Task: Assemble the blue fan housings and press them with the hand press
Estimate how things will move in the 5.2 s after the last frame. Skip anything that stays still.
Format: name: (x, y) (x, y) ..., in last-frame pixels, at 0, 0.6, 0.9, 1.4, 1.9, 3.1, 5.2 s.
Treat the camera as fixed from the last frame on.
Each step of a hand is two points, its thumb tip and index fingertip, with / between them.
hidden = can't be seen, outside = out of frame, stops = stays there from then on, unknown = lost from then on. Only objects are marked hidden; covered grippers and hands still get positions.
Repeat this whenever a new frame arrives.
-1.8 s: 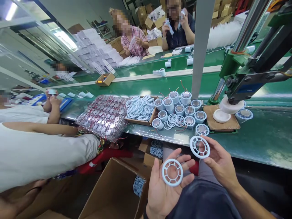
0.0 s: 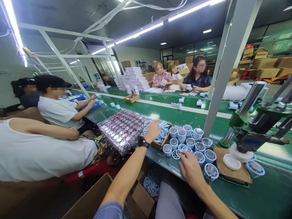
left hand: (163, 126)/(162, 122) (169, 129)/(168, 125) (159, 120)/(158, 117) (159, 122)/(158, 119) (162, 125)/(161, 122) (156, 131)/(155, 126) (80, 195)/(73, 188)
right hand: (182, 162)/(177, 154) (178, 171)/(171, 171) stops

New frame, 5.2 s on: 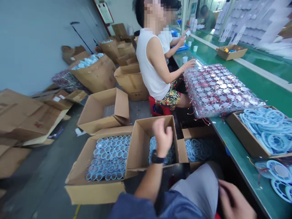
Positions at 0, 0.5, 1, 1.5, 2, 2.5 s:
open cardboard box of blue rings: (151, 145) (158, 147) (157, 160) (152, 165) (156, 161) (154, 156)
left hand: (167, 126)/(164, 117) (138, 156)/(135, 154) (131, 170)/(129, 174) (121, 178)/(122, 187) (124, 175)/(124, 180) (129, 166)/(124, 164)

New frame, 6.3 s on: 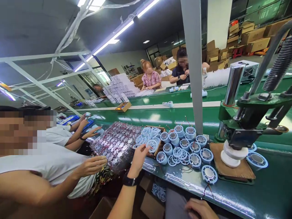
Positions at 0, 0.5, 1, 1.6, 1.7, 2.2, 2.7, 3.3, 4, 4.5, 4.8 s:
light blue round fan grille: (147, 147) (178, 192) (183, 199) (186, 202) (185, 201) (185, 204) (184, 201) (185, 208) (184, 206) (181, 203) (181, 204)
light blue round fan grille: hidden (181, 192) (185, 202) (187, 201) (187, 200) (187, 202) (187, 202) (189, 209) (188, 206) (208, 186) (207, 186)
left hand: (153, 145)/(152, 149) (176, 190)/(178, 192) (175, 184)/(181, 180) (177, 189)/(186, 180) (176, 189)/(185, 179) (174, 191)/(185, 180) (181, 210)/(185, 181) outside/(187, 186) (180, 212)/(183, 182) (167, 188)/(184, 179) (168, 188)/(185, 180)
right hand: (186, 212)/(184, 214) (179, 208)/(175, 178) (184, 217)/(180, 186) outside/(186, 178) outside/(186, 180) outside/(186, 186) outside/(186, 186) outside/(187, 190) outside/(184, 188) (206, 199)/(207, 173) (205, 199)/(206, 172)

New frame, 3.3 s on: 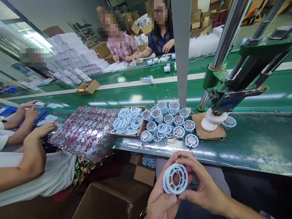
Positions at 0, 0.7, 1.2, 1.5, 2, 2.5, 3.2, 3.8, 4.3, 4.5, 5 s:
light blue round fan grille: (174, 180) (172, 178) (169, 175) (170, 176) (170, 180) (170, 182) (173, 182) (175, 186) (176, 187) (175, 187) (175, 182)
light blue round fan grille: (177, 178) (176, 175) (194, 153) (193, 153) (189, 158) (190, 158) (176, 180) (179, 185) (180, 187) (178, 184) (176, 181)
left hand: (176, 195)/(174, 159) (169, 185)/(170, 156) (153, 165)/(171, 153) (155, 165)/(172, 154) (154, 177)/(171, 157) (144, 174)/(173, 158) (162, 178)/(174, 160) (174, 192)/(175, 166) (175, 197)/(176, 168) (173, 193)/(176, 164) (165, 172)/(174, 160)
right hand: (177, 199)/(175, 163) (177, 196)/(171, 161) (192, 165)/(193, 142) (192, 165)/(192, 142) (188, 169)/(187, 146) (188, 169)/(188, 146) (180, 192)/(173, 166) (180, 199)/(178, 165) (182, 193)/(181, 173) (180, 195)/(176, 169) (179, 202)/(171, 166)

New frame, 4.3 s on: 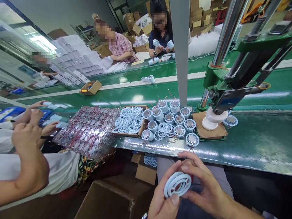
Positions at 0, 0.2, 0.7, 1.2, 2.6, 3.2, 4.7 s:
light blue round fan grille: (180, 185) (178, 182) (176, 179) (176, 179) (178, 182) (178, 185) (179, 182)
left hand: (175, 194)/(176, 166) (172, 191)/(176, 162) (165, 170)/(175, 158) (165, 171)/(175, 160) (182, 197)/(176, 165) (164, 178)/(173, 166) (173, 186)/(173, 163)
right hand: (182, 191)/(181, 170) (180, 193)/(176, 167) (179, 200)/(171, 164) (180, 197)/(170, 164) (182, 208)/(169, 166) outside/(170, 175) (182, 207)/(171, 168)

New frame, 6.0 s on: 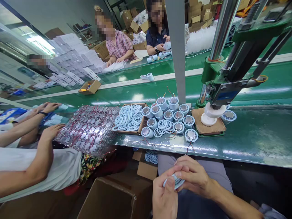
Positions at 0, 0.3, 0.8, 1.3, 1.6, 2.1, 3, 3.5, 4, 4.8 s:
light blue round fan grille: (173, 182) (176, 183) (177, 183) (173, 171) (174, 167) (176, 156) (165, 144) (160, 152) (197, 144) (195, 144)
light blue round fan grille: (175, 181) (180, 183) (181, 184) (175, 171) (174, 166) (174, 153) (168, 140) (165, 144) (165, 141) (165, 141)
blue fan housing with motor and wires: (191, 136) (191, 136) (191, 136) (191, 136) (191, 136) (191, 136) (197, 139) (198, 146) (197, 146) (195, 146)
left hand: (170, 175)/(179, 166) (172, 182)/(175, 161) (177, 198)/(176, 160) (174, 160)/(176, 158) (182, 165)/(176, 154) (179, 149)/(175, 147) (168, 148)/(165, 136) (165, 151)/(155, 141) (199, 149)/(195, 137) (198, 147)/(192, 139)
right hand: (176, 189)/(175, 173) (182, 202)/(179, 172) (186, 206)/(179, 170) (176, 184)/(170, 162) (189, 168)/(186, 152) (204, 143)/(199, 136) (194, 143)/(195, 136) (197, 147)/(197, 138) (200, 148)/(204, 140) (199, 147)/(205, 138)

